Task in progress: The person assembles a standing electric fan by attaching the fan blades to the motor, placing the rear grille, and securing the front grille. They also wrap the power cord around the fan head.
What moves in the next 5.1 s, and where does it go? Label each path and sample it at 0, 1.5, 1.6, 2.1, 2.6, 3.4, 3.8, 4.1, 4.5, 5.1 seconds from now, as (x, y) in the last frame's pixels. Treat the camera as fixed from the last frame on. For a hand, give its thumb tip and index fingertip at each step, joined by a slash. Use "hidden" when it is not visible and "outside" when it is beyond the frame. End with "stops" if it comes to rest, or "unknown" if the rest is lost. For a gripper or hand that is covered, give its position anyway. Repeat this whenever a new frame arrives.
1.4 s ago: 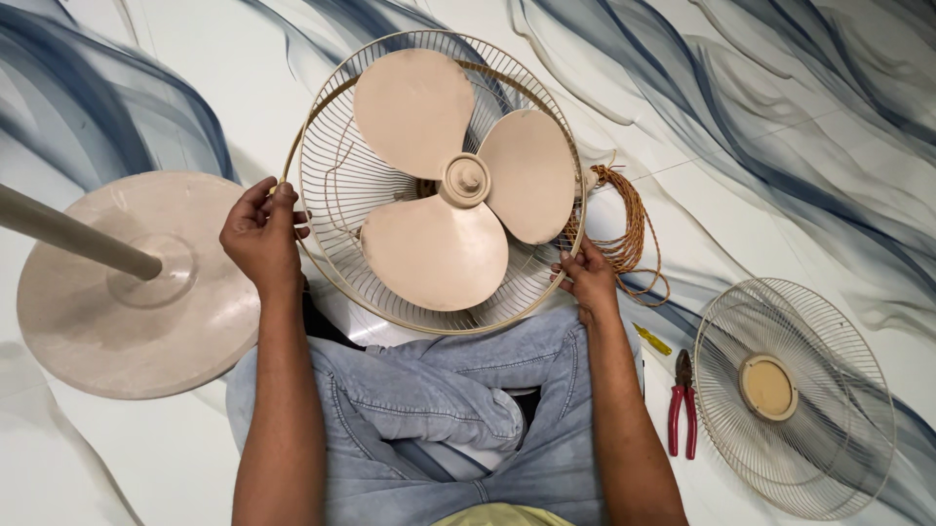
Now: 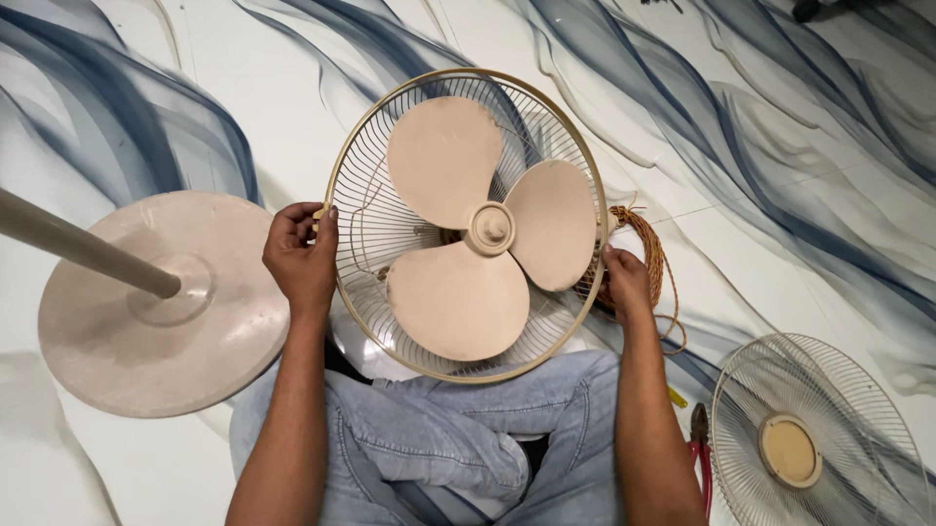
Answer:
beige three-blade fan head with rear grille: (491, 228) (496, 236) (498, 235) (497, 236) (492, 236) (497, 239) (495, 234) (498, 242) (485, 251) (481, 254)
beige grille rim ring with clamp: (465, 225) (473, 230) (475, 231) (472, 229) (461, 226) (474, 231) (476, 232) (477, 245) (474, 253) (471, 252)
black-handled screwdriver: hidden hidden hidden hidden (653, 418) (685, 383) (640, 223) (632, 238) (618, 249) (623, 245)
left hand: (330, 211)/(318, 208) (314, 241)/(326, 208) (317, 235)/(326, 209) (334, 236)/(322, 209) (339, 234)/(320, 211) (345, 234)/(326, 211) (346, 230)/(326, 207) (346, 225)/(331, 202) (329, 215)/(316, 197) (324, 211)/(318, 206)
right hand: (606, 245)/(598, 254) (604, 268)/(599, 257) (605, 267)/(599, 256) (611, 262)/(605, 257) (674, 378)/(675, 362) (685, 386)/(684, 373) (622, 225)/(632, 221) (612, 239)/(614, 238) (602, 258)/(602, 247) (605, 241)/(606, 238)

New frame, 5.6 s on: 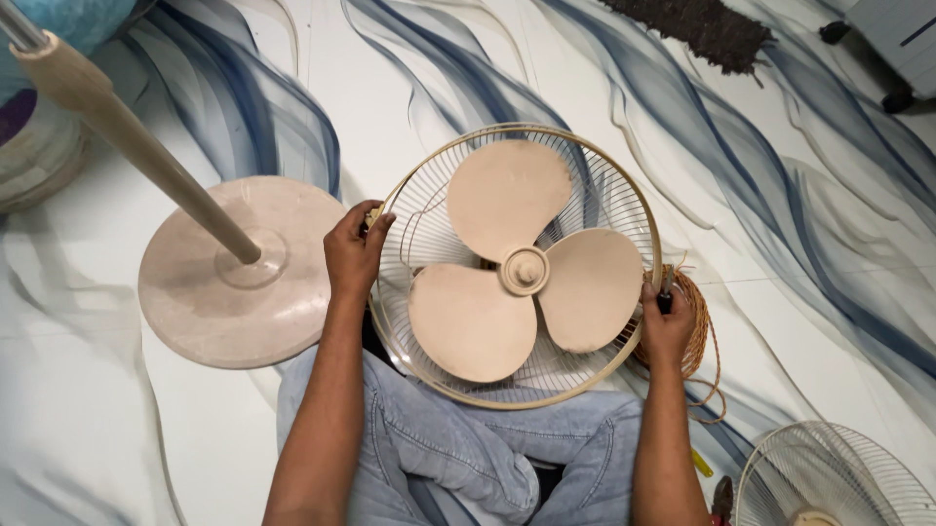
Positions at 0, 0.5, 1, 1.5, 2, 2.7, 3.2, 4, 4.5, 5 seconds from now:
beige grille rim ring with clamp: (515, 266) (516, 262) (508, 248) (509, 250) (508, 249) (509, 252) (508, 252) (510, 258) stops
black-handled screwdriver: (665, 295) (662, 298) (660, 291) (663, 290) (662, 289) (664, 289) (663, 288) (665, 233) (658, 185) (658, 181)
left hand: (392, 215)/(379, 207) (400, 215)/(384, 203) (393, 202)/(381, 193) (395, 204)/(380, 193) (395, 202)/(382, 195) (393, 198)/(380, 200) (385, 195)/(380, 199) (390, 193)/(388, 194) (401, 193)/(398, 196) (404, 192)/(401, 198)
right hand: (645, 286)/(650, 283) (643, 292)/(650, 286) (639, 284)/(649, 275) (642, 281)/(647, 278) (643, 279)/(644, 284) (646, 277)/(649, 284) (644, 277)/(649, 285) (645, 229)/(650, 234) (636, 185)/(642, 193) (634, 181)/(638, 193)

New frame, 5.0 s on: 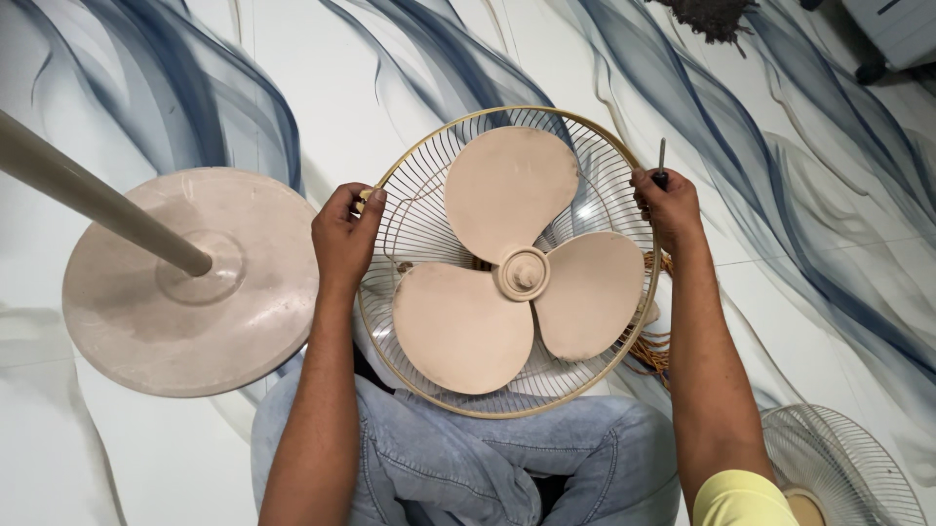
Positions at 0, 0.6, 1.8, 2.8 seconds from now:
black-handled screwdriver: (660, 171) (661, 173) (536, 86) (542, 94)
left hand: (381, 190)/(377, 196) (383, 184)/(378, 195) (394, 193)/(381, 182) (374, 232)/(361, 231)
right hand: (634, 170)/(636, 183) (641, 166)/(638, 187) (529, 113)/(531, 97) (533, 117)/(537, 95)

